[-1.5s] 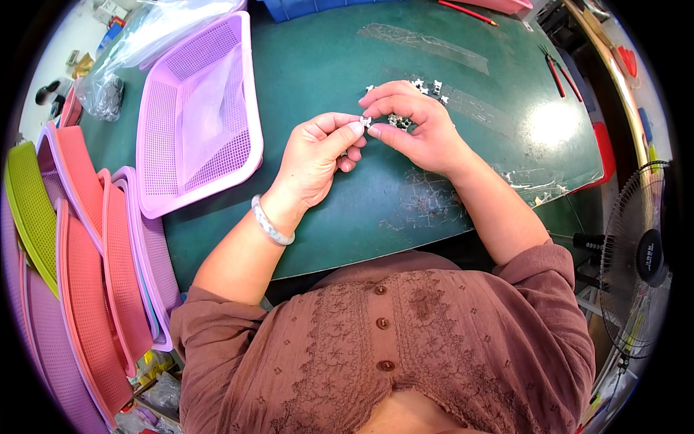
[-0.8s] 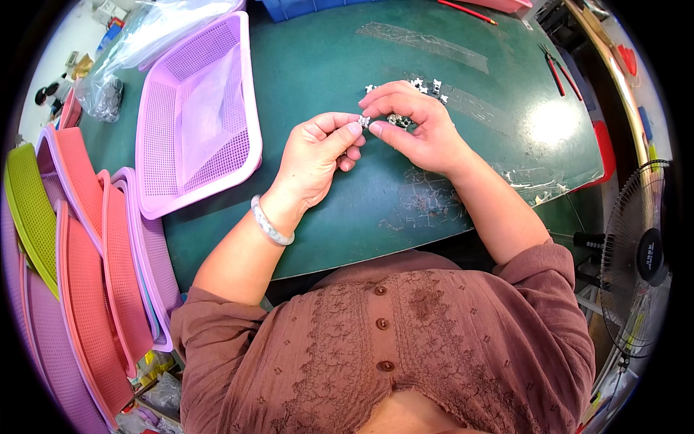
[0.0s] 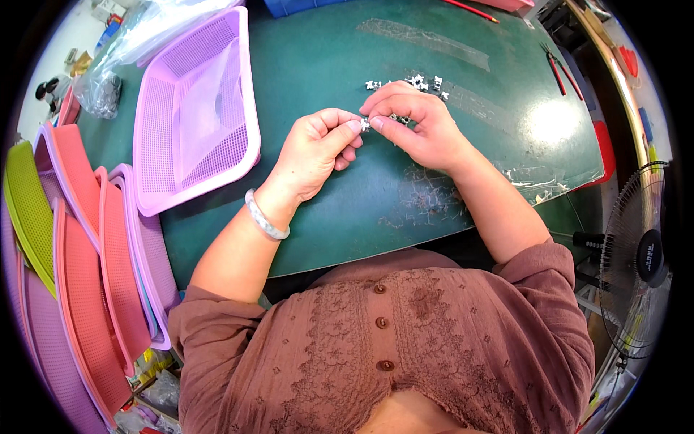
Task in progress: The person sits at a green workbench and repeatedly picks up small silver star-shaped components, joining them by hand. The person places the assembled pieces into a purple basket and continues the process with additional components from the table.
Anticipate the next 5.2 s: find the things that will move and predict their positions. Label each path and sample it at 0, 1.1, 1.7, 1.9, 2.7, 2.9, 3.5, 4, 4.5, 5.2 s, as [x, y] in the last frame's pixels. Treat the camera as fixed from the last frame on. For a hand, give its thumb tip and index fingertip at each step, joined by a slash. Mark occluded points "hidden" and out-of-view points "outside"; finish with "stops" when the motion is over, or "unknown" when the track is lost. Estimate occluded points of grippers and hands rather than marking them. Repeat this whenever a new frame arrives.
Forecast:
right hand: [378, 121]/[376, 121] [376, 127]/[375, 128] [374, 135]/[372, 119] [374, 132]/[375, 119] [377, 127]/[374, 120] [375, 130]/[374, 119] stops

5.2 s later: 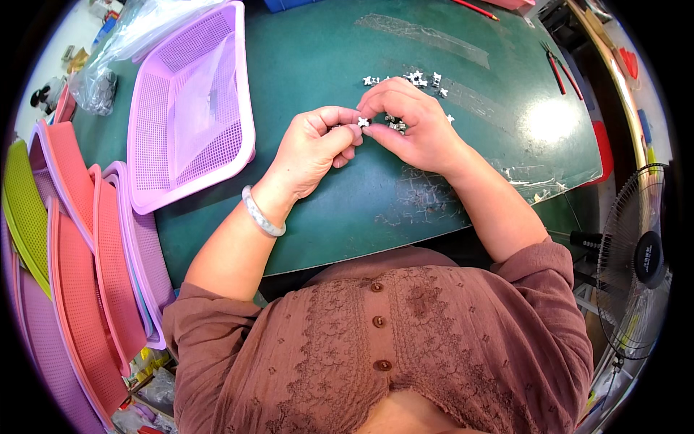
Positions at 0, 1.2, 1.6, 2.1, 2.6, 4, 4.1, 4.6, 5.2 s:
silver star-shaped component: [363, 123] [365, 118] [364, 117] [363, 115] [362, 116] [362, 115] [362, 114] [367, 107] [500, 105]
left hand: [356, 129]/[366, 122] [357, 120]/[365, 126] [353, 118]/[364, 129] [350, 116]/[365, 128] [350, 116]/[364, 130] [348, 110]/[359, 130] stops
right hand: [374, 129]/[374, 118] [372, 125]/[371, 112] [370, 125]/[373, 116] [371, 120]/[370, 115] [373, 113]/[369, 117] [374, 119]/[367, 119] [372, 117]/[367, 119] [376, 110]/[371, 113] [504, 105]/[506, 104]

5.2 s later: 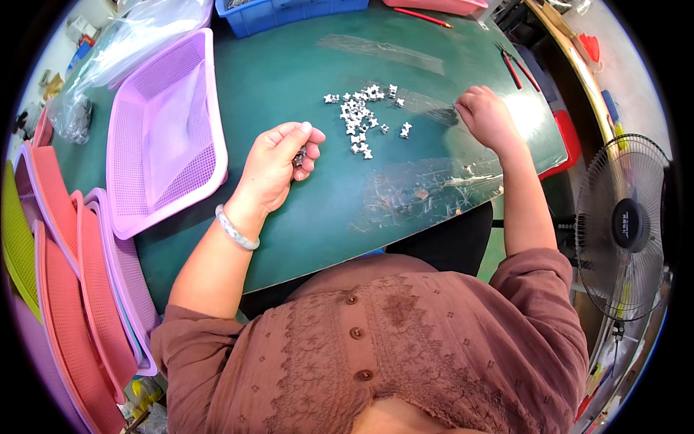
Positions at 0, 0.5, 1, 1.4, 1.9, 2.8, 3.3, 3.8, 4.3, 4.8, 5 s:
silver star-shaped component: [404, 133] [405, 134] [361, 130] [315, 129] stops
left hand: [307, 126]/[318, 141] [311, 130]/[322, 138] [320, 137]/[332, 144] [306, 126]/[317, 135] [306, 126]/[320, 136] [306, 128]/[320, 137] [307, 127]/[319, 137] [308, 128]/[318, 137] [310, 130]/[321, 128] [313, 135]/[323, 123] [313, 135]/[323, 123]
right hand: [460, 107]/[462, 105] [418, 137]/[410, 125] [373, 137]/[370, 126] [322, 136]/[313, 103] [334, 125]/[322, 105] [332, 124]/[322, 123] [329, 129]/[321, 124] [330, 135]/[323, 127] [331, 133]/[328, 123] stops

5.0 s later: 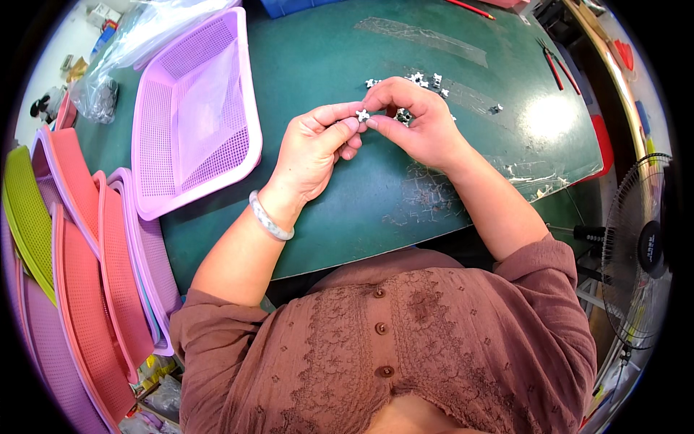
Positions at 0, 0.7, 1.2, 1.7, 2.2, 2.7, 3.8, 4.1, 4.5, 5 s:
silver star-shaped component: [362, 115] [363, 116] [367, 110] [385, 93] [379, 99] [379, 102] [492, 138] stops
left hand: [354, 121]/[365, 108] [355, 122]/[364, 109] [334, 103]/[366, 105] [347, 128]/[362, 97] [347, 131]/[363, 99] [349, 122]/[362, 101] [343, 123]/[364, 109] [343, 124]/[364, 109] stops
right hand: [374, 120]/[374, 109] [372, 122]/[373, 112] [375, 113]/[375, 108] [392, 93]/[389, 83] [387, 104]/[382, 84] [386, 107]/[379, 86] [497, 144]/[497, 136] [499, 144]/[498, 137] [458, 137]/[455, 125] [381, 137]/[370, 125]

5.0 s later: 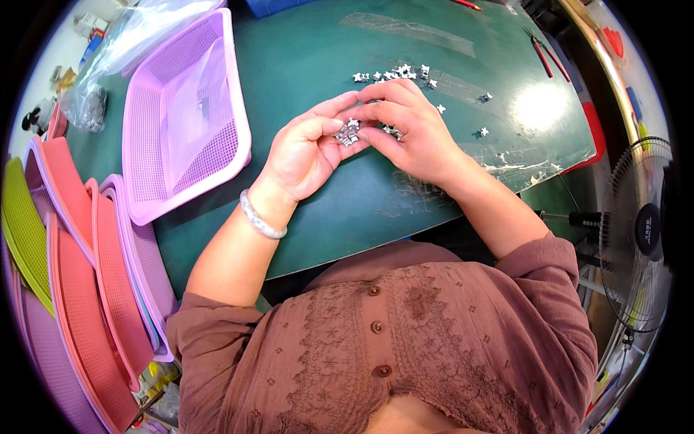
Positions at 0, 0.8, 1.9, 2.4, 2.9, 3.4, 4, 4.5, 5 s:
handful of silver components: [347, 132] [351, 141] [338, 134] [346, 141] [345, 134] [345, 135] [346, 152] [336, 132] [339, 130]
silver star-shaped component: hidden [358, 129] [365, 127] [368, 120] [384, 121] [400, 123] stops
silver star-shaped component: hidden hidden hidden hidden [356, 135] [365, 121] stops
left hand: [337, 119]/[358, 95] [349, 121]/[367, 107] [361, 135]/[366, 119] [349, 116]/[364, 111] [331, 105]/[362, 104] [337, 108]/[364, 108] [354, 122]/[367, 128] [363, 131]/[364, 116] [360, 135]/[366, 115]
right hand: [370, 130]/[359, 118] [376, 127]/[373, 122] [375, 134]/[374, 116] [376, 126]/[373, 113] [363, 143]/[358, 128] [373, 126]/[364, 115] stops

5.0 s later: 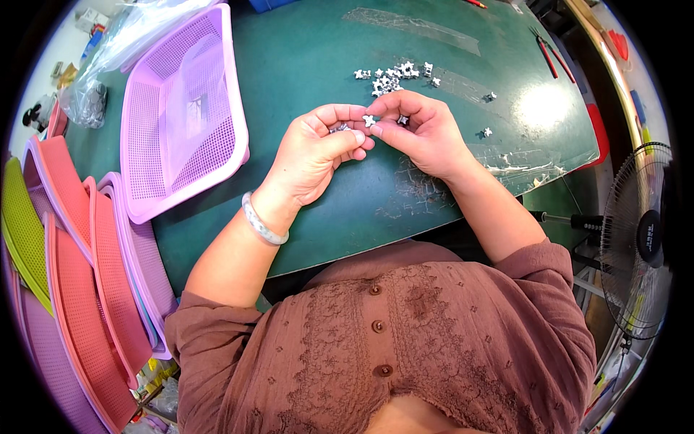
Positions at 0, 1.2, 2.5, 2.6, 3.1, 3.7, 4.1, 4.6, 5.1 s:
handful of silver components: [339, 128] [350, 143] [332, 134] [331, 135] [335, 136] [350, 136] [348, 132] [345, 144] hidden
silver star-shaped component: hidden [360, 131] [365, 121] [364, 122] [366, 122] [398, 104] hidden hidden hidden
silver star-shaped component: hidden hidden hidden hidden hidden hidden [357, 137] [366, 119] [365, 121]
left hand: [362, 133]/[367, 113] [339, 107]/[368, 110] [367, 136]/[363, 117] [366, 135]/[364, 118] [369, 137]/[368, 118] [324, 92]/[368, 101] [327, 94]/[368, 103] [350, 114]/[365, 130] [359, 123]/[364, 122]
right hand: [377, 129]/[370, 116] [374, 135]/[362, 124] [377, 129]/[372, 119] [376, 129]/[373, 120] [371, 127]/[371, 124] [397, 109]/[385, 95] [367, 144]/[355, 128] [375, 123]/[364, 116] [373, 130]/[366, 115]

